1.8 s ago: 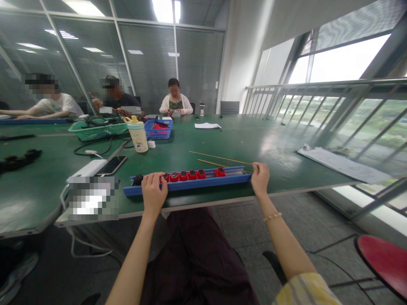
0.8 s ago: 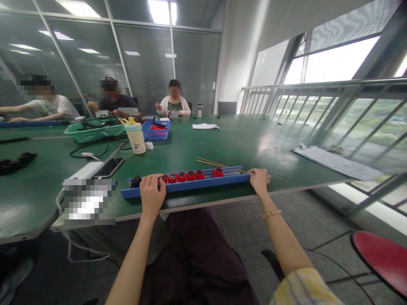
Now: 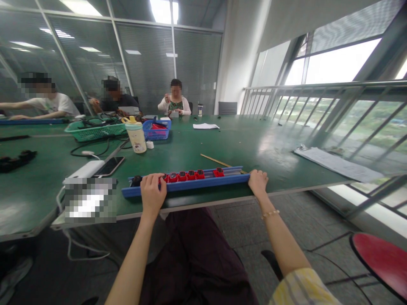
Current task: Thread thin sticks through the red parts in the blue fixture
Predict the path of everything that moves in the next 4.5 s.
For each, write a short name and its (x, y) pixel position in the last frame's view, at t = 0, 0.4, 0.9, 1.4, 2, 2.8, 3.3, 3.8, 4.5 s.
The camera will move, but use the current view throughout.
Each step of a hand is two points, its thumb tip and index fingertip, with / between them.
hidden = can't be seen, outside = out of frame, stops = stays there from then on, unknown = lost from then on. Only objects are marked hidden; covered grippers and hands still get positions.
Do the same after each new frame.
bunch of thin golden sticks: (228, 165) (228, 165) (230, 163) (230, 164) (242, 153) (195, 170) stops
right hand: (254, 174)/(253, 175) (253, 176)/(252, 175) (255, 174)/(255, 174) (250, 172)/(250, 174) (264, 168)/(260, 168) (232, 170)/(230, 173) stops

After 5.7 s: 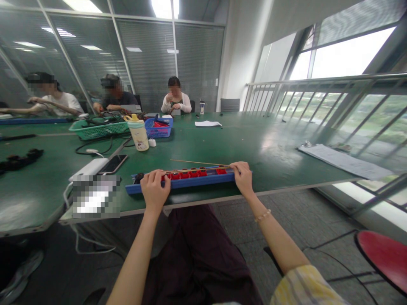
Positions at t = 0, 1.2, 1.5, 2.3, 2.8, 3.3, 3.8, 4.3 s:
left hand: (166, 177)/(166, 175) (169, 176)/(167, 174) (169, 176)/(167, 174) (170, 175)/(164, 166) stops

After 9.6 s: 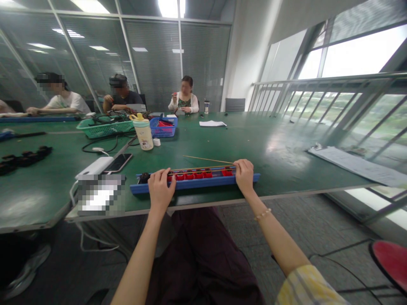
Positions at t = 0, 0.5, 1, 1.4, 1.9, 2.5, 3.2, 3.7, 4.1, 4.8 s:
right hand: (236, 164)/(233, 166) (239, 164)/(235, 166) (247, 164)/(242, 167) (250, 163)/(245, 166) (251, 163)/(246, 166) (249, 163)/(243, 166) (248, 163)/(242, 168) stops

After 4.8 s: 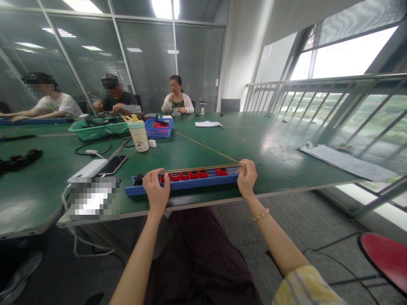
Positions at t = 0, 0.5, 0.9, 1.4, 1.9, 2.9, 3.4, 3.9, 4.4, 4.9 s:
left hand: (166, 175)/(163, 170) (154, 177)/(159, 172) (159, 178)/(164, 176) (158, 178)/(162, 172) (159, 178)/(163, 174) (160, 180)/(163, 176) (161, 180)/(164, 177) (160, 179)/(160, 171) (163, 179)/(164, 171) (166, 178)/(166, 172)

